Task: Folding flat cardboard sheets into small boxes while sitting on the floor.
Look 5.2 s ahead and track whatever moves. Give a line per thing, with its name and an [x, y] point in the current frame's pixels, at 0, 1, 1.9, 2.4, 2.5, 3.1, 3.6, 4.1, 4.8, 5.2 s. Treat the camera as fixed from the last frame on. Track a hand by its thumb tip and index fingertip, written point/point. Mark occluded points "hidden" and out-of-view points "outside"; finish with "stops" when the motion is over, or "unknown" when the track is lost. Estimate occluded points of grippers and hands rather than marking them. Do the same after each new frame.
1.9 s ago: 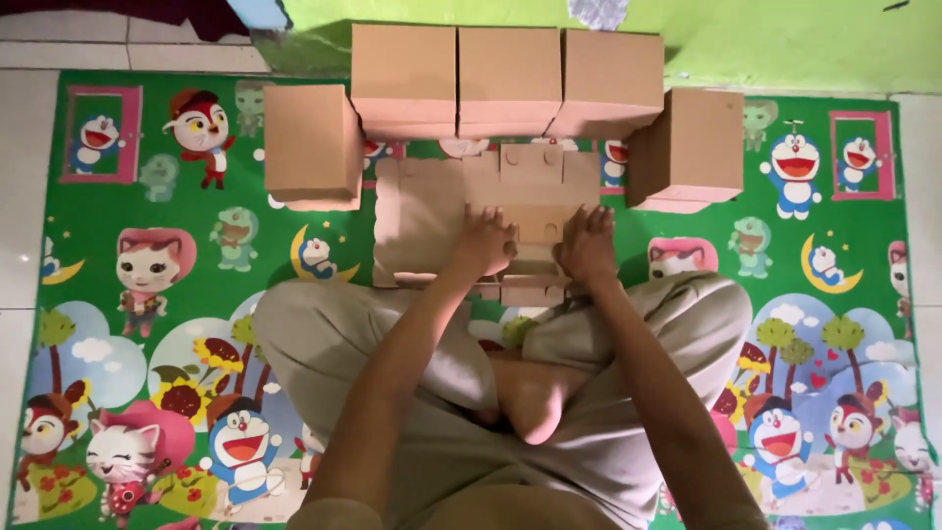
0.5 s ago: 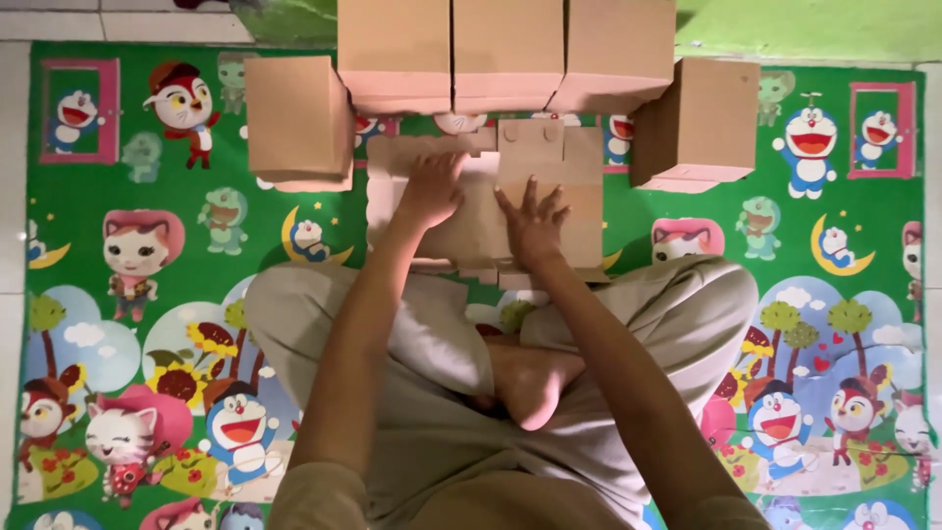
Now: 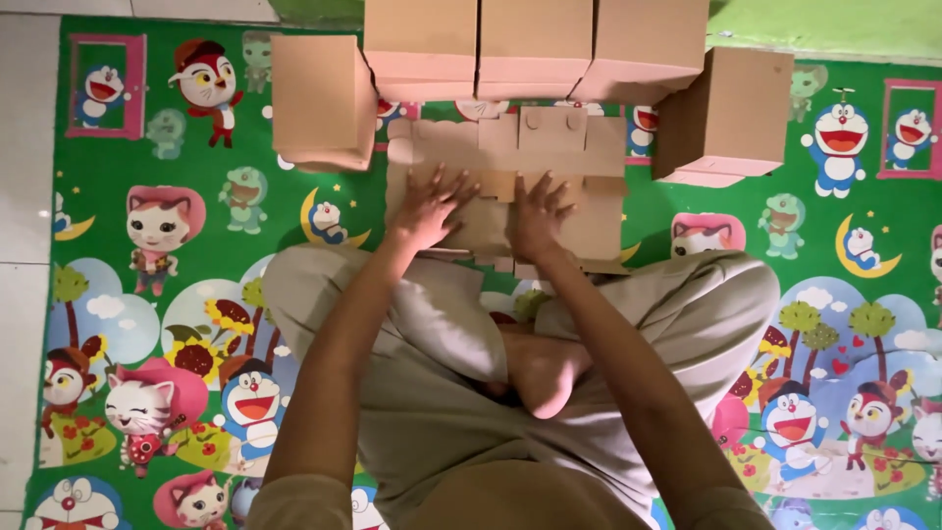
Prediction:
stack of folded cardboard boxes: [322, 100] [322, 100] [322, 100] [322, 100] [322, 100] [322, 100] [310, 108] [303, 107] stops
left hand: [463, 221]/[478, 187] [463, 225]/[473, 185] [453, 173]/[455, 167] [432, 151]/[435, 159] [428, 154]/[429, 162] [418, 133]/[418, 135] [365, 208]/[362, 198] [377, 226]/[376, 224] [413, 184]/[409, 136] [403, 186]/[416, 169]
right hand: [516, 226]/[521, 176] [498, 203]/[478, 170] [496, 209]/[461, 188] [499, 213]/[460, 189] [500, 213]/[460, 190] [497, 213]/[458, 190] [499, 213]/[459, 191] [492, 219]/[457, 192] [494, 211]/[455, 192] [493, 211]/[455, 190]

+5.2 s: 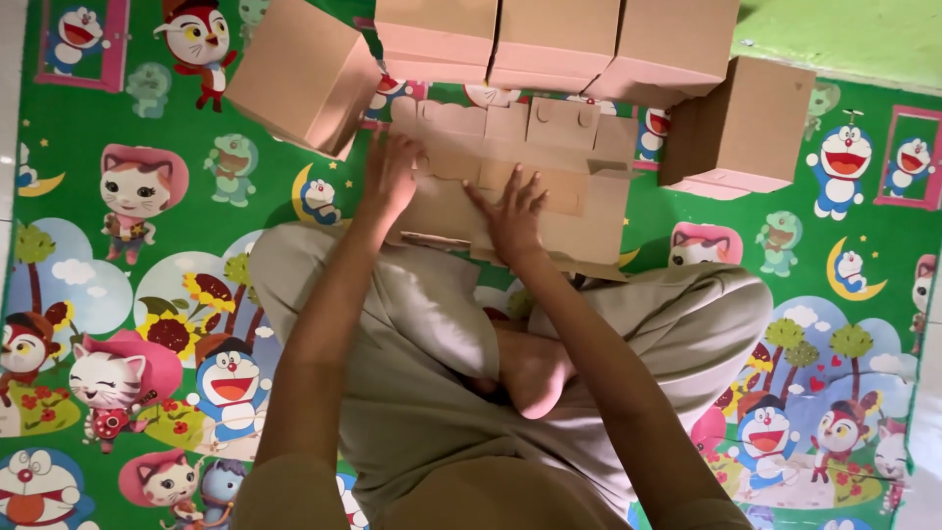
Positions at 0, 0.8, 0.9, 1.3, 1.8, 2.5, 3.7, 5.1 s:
die-cut cardboard box blank: [509, 203] [514, 205] [513, 200] [507, 201] [503, 204] [515, 210] [506, 252] [522, 245]
stack of folded cardboard boxes: [303, 77] [303, 77] [303, 77] [303, 77] [315, 75] [343, 112] stops
left hand: [407, 171]/[422, 155] [413, 209]/[424, 151] [412, 194]/[430, 170] [360, 155]/[299, 144] [367, 167]/[317, 148] [471, 231]/[466, 205] [508, 251]/[458, 233] [521, 290]/[523, 276]
right hand: [500, 207]/[462, 181] [481, 201]/[463, 183] [479, 197]/[461, 181] [482, 206]/[460, 181] [476, 211]/[458, 181] [559, 275]/[552, 275] [569, 290]/[577, 276] [545, 297]/[552, 295]

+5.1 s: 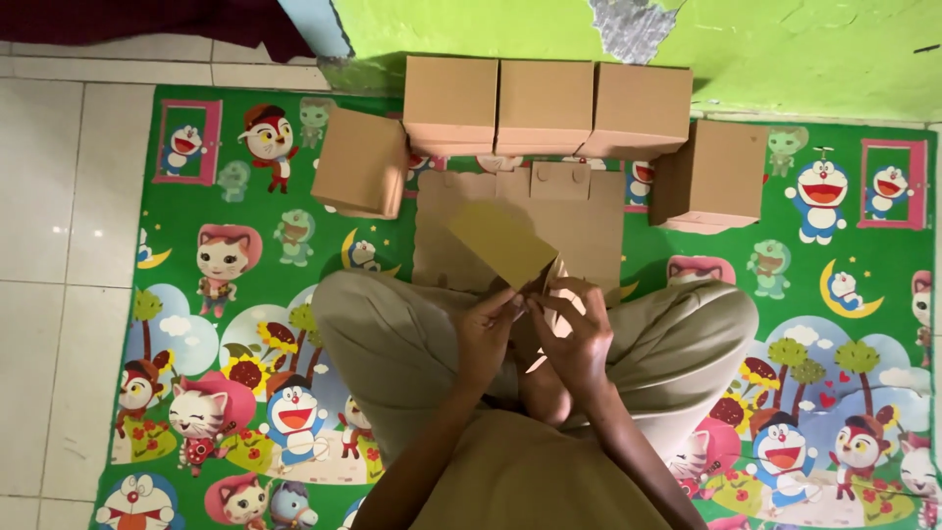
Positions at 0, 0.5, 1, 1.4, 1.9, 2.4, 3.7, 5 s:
die-cut cardboard box blank: [512, 262] [511, 261] [528, 253] [632, 205] [523, 229] [504, 229] stops
left hand: [515, 302]/[517, 290] [536, 306]/[525, 292] [574, 317]/[554, 302] [581, 310]/[597, 320] [523, 330]/[528, 301] [548, 308]/[546, 311] [541, 309]/[533, 295] [478, 288]/[486, 275]
right hand: [532, 303]/[537, 301] [540, 301]/[543, 297] [545, 303]/[561, 302] [680, 283]/[673, 285] [550, 295]/[574, 286] [574, 291]/[575, 290] [540, 310]/[539, 310] [539, 304]/[551, 294]

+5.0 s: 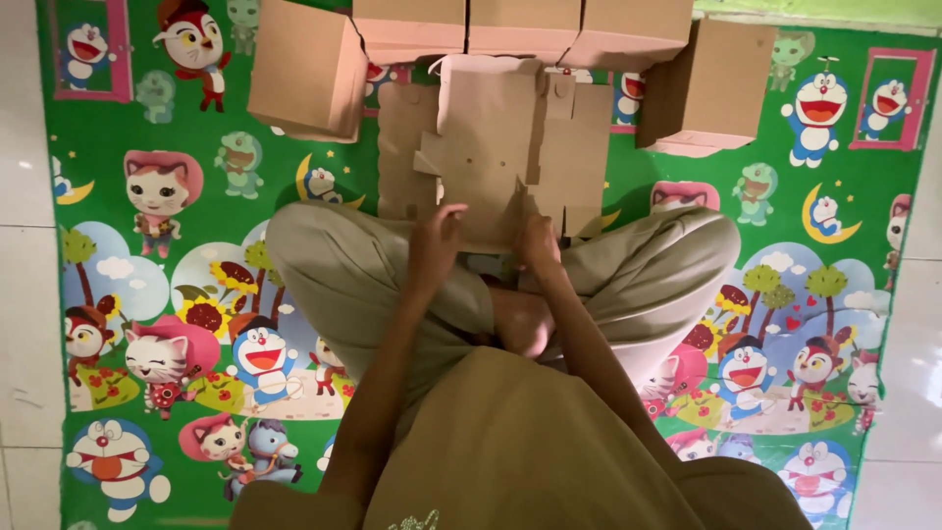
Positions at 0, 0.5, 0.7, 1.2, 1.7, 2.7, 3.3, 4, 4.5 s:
die-cut cardboard box blank: [489, 156] [490, 148] [486, 155] [486, 173] [485, 177] [490, 177] stops
left hand: [458, 225]/[465, 210] [555, 148]/[512, 128] [520, 159]/[523, 156] [531, 215]/[529, 204] [532, 204]/[523, 188] [531, 202]/[529, 196] [537, 212]/[524, 196] [532, 200]/[526, 197] [539, 236]/[529, 237]
right hand: [521, 238]/[534, 227] [523, 226]/[545, 228] [519, 209]/[530, 224] [535, 210]/[536, 208] [534, 206]/[535, 203] [537, 208]/[539, 207] [549, 204]/[547, 207] [544, 200]/[545, 203] [532, 199]/[538, 208]

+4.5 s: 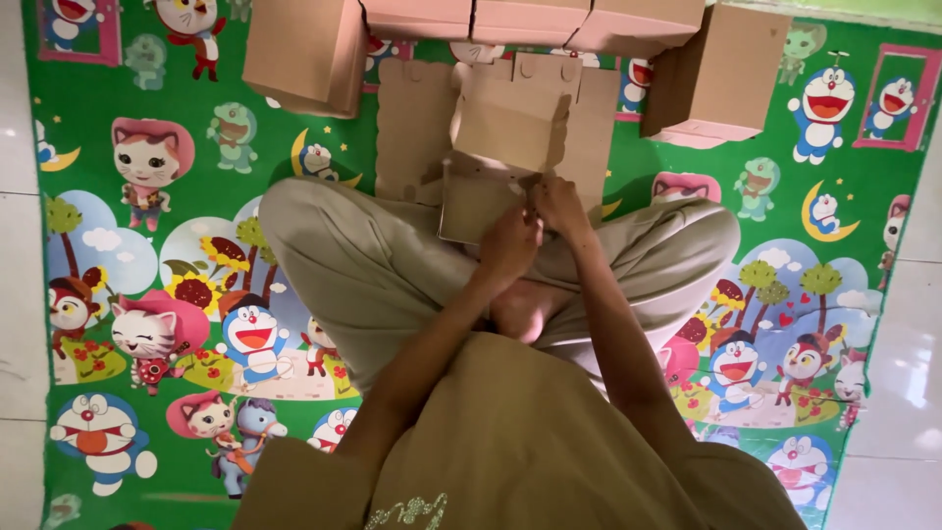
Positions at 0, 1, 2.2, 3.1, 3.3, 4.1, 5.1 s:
die-cut cardboard box blank: [497, 162] [496, 163] [474, 132] [473, 152] [471, 153] [490, 140] [502, 135]
left hand: [541, 224]/[531, 225] [523, 239]/[521, 245] [437, 200]/[463, 175] [474, 212]/[483, 208] [468, 206]/[473, 204] [512, 186]/[516, 181] [535, 183]/[531, 178]
right hand: [535, 186]/[540, 196] [531, 194]/[538, 200] [539, 195]/[534, 193] [501, 196]/[511, 206] [518, 206]/[524, 214] [514, 191]/[519, 195] [539, 187]/[541, 188]

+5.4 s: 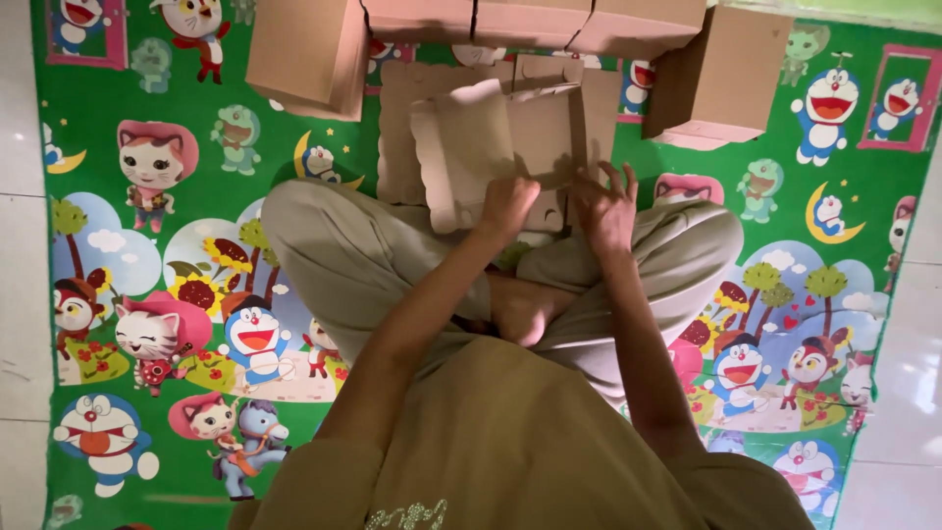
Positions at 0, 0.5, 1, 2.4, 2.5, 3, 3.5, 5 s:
die-cut cardboard box blank: [503, 155] [497, 143] [491, 150] [495, 155] [494, 153] [496, 157] [495, 171] [489, 178]
left hand: [533, 198]/[525, 199] [526, 190]/[535, 189] [450, 213]/[453, 176] [555, 93]/[532, 116] [554, 99]/[536, 121] [550, 109]/[520, 121] [533, 164]/[531, 157] [542, 179]/[531, 160]
right hand: [572, 192]/[570, 185] [539, 194]/[563, 198] [543, 198]/[553, 191] [573, 118]/[611, 100] [563, 103]/[591, 96] [559, 143]/[554, 141] [550, 162]/[549, 154] [537, 177]/[543, 136]

